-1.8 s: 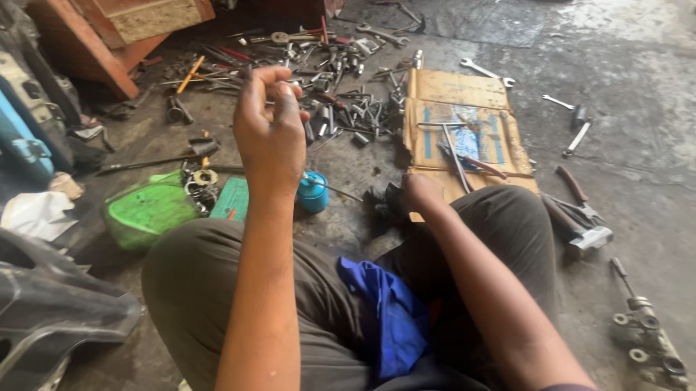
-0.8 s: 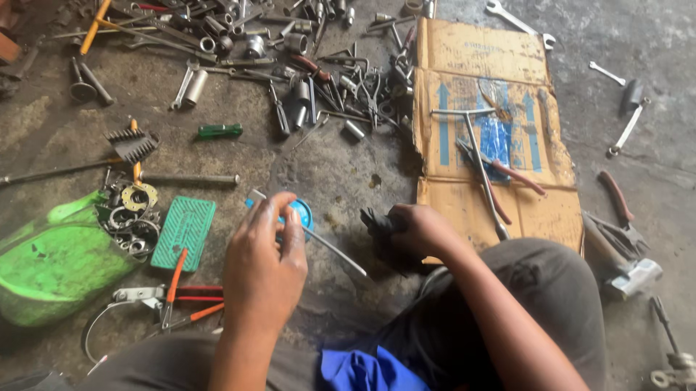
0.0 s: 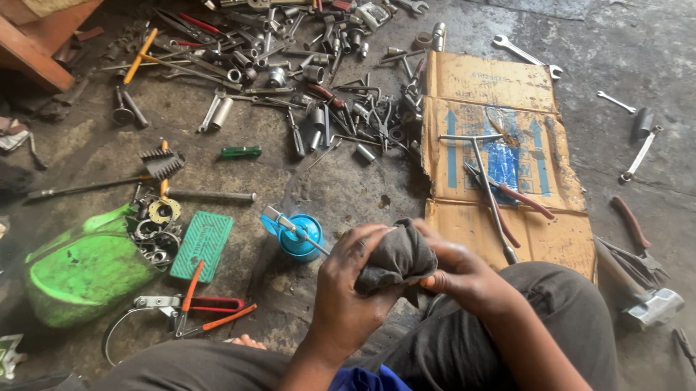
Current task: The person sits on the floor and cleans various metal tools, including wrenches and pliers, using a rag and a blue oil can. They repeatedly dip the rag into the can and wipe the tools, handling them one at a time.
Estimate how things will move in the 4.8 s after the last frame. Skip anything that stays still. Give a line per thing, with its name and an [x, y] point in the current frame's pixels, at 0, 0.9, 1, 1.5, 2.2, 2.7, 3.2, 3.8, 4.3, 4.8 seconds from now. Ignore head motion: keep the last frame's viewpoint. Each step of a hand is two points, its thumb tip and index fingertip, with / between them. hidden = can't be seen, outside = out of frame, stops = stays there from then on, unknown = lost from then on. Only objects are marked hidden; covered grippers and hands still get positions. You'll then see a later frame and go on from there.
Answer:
dark grey rag: [396, 258] [409, 254] [400, 266] [399, 254] [386, 233] [386, 227] [382, 228] [380, 228] [382, 229] [410, 225]
blue oil can: [300, 238] [300, 238] [300, 238] [298, 230] [296, 238] [297, 239] [296, 239] [296, 241] [296, 246] [297, 254]
left hand: [413, 280]/[391, 230] [293, 211]/[291, 192] [280, 207]/[283, 195] [264, 217]/[265, 220] [260, 232]/[263, 234] [259, 232]/[261, 233] [260, 232]/[259, 234] [258, 231]/[258, 232] [260, 232]/[258, 233] [267, 210]/[263, 191]
right hand: [427, 288]/[400, 259] [425, 239]/[418, 237] [409, 250]/[407, 254] [414, 238]/[404, 239] [396, 224]/[393, 213] [399, 217]/[395, 210] [395, 219]/[395, 212] [396, 219]/[395, 211] [400, 219]/[396, 212] [439, 221]/[426, 211]

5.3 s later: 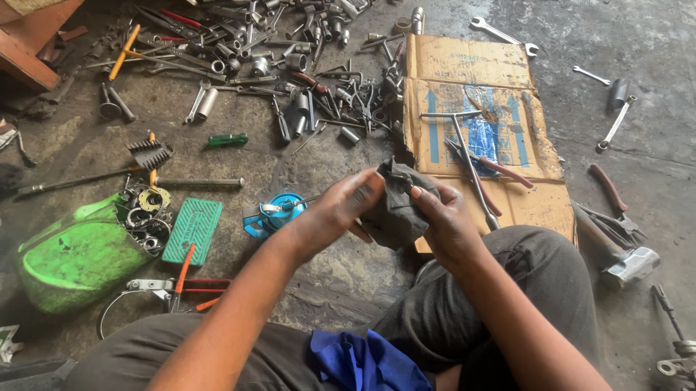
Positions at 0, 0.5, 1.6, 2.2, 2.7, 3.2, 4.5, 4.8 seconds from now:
dark grey rag: [398, 205] [395, 209] [390, 213] [398, 214] [386, 216] [382, 231] [382, 205] [379, 207]
left hand: [375, 180]/[379, 171] [382, 193]/[388, 180] [383, 205]/[374, 183] [385, 219]/[381, 194] [383, 213]/[375, 190] [380, 219]/[374, 197] [368, 195]/[374, 172] [367, 199]/[374, 167]
right hand: [418, 192]/[405, 181] [421, 193]/[404, 182] [412, 202]/[403, 194] [417, 193]/[402, 199] [407, 209]/[404, 197] [401, 216]/[395, 214] [434, 182]/[406, 190] [416, 203]/[400, 195]

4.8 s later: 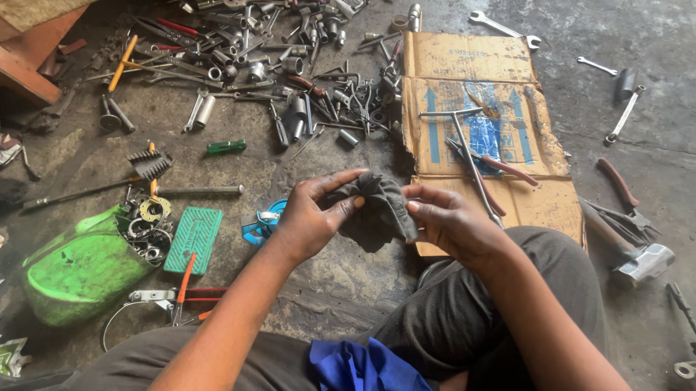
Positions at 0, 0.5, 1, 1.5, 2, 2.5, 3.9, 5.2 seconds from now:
dark grey rag: [376, 210] [369, 203] [375, 205] [381, 207] [398, 212] [494, 162] [428, 188] [412, 188]
black-handled screwdriver: [278, 124] [278, 124] [278, 124] [278, 124] [278, 124] [278, 124] [392, 163] [417, 171]
left hand: [364, 202]/[370, 170] [372, 202]/[356, 183] [365, 196]/[352, 178] [371, 194]/[370, 176] [390, 215]/[382, 197] [278, 163]/[275, 166] [383, 205]/[383, 201] [385, 208]/[382, 195]
right hand: [414, 204]/[398, 196] [390, 215]/[387, 205] [416, 198]/[410, 185] [406, 202]/[380, 195] [412, 200]/[390, 193] [516, 156]/[495, 143] [450, 186]/[423, 154] [403, 202]/[397, 173]

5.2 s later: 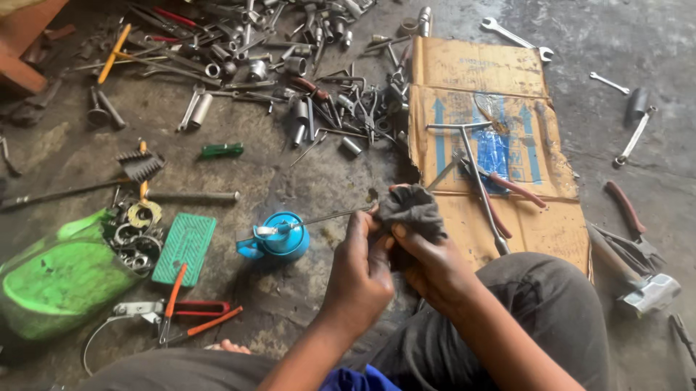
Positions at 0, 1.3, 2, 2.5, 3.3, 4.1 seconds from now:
dark grey rag: [412, 215] [422, 224] [422, 222] [413, 223] [395, 228] [415, 230]
black-handled screwdriver: [419, 200] [422, 215] [418, 221] [415, 216] [397, 226] [406, 219]
left hand: [384, 236]/[383, 223] [405, 258]/[400, 243] [395, 241]/[386, 237] [409, 250]/[394, 242] [401, 244]/[380, 250] [404, 243]/[380, 247]
right hand: [404, 230]/[397, 197] [423, 227]/[404, 217] [422, 229]/[409, 201] [425, 208]/[408, 206] [400, 213]/[383, 210] [408, 213]/[401, 216]

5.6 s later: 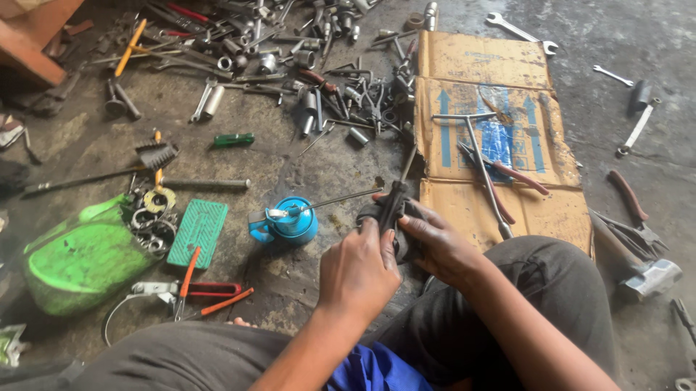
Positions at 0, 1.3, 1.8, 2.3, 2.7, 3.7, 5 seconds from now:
dark grey rag: [388, 224] [409, 235] [407, 222] [402, 234] [376, 214] [403, 199] [372, 234]
black-handled screwdriver: [394, 199] [405, 211] [360, 220] [349, 219] [346, 214] [342, 226] [331, 214]
left hand: [389, 234]/[375, 239] [376, 208]/[375, 204] [372, 208]/[362, 217] [346, 196]/[337, 209] [349, 198]/[338, 220] [323, 212]/[329, 228] [329, 194]/[328, 209]
right hand: [401, 218]/[379, 200] [410, 234]/[396, 228] [424, 196]/[396, 192] [396, 243]/[393, 230] [374, 233]/[373, 222] [389, 211]/[392, 195] [377, 211]/[372, 201]

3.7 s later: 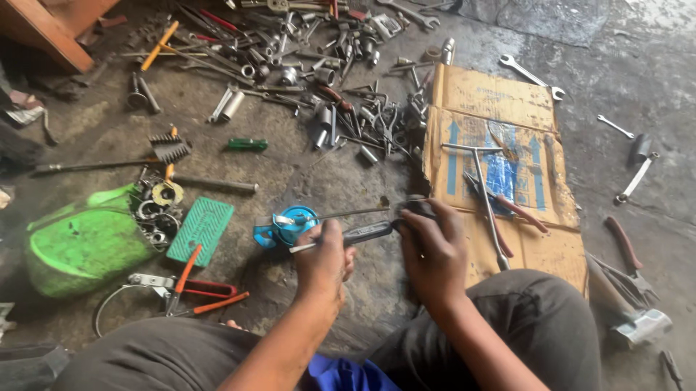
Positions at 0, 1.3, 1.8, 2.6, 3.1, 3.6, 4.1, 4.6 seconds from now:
dark grey rag: [418, 215] [381, 246] [420, 237] [434, 238] [436, 256] [417, 238] [478, 210] [428, 238]
black-handled screwdriver: [352, 236] [344, 222] [385, 216] [414, 237] [408, 261] [388, 236] [409, 240] [406, 233]
left hand: [335, 220]/[340, 237] [345, 202]/[341, 217] [389, 230]/[373, 233] [408, 252]/[405, 250] [412, 272]/[414, 285] [388, 256]/[383, 239] [394, 239]/[390, 268] [408, 243]/[399, 265]
right hand: [402, 226]/[408, 210] [389, 225]/[384, 214] [439, 211]/[420, 198] [462, 212]/[441, 197] [444, 215]/[430, 210] [421, 214]/[422, 204] [492, 176]/[481, 181] [420, 219]/[420, 206]

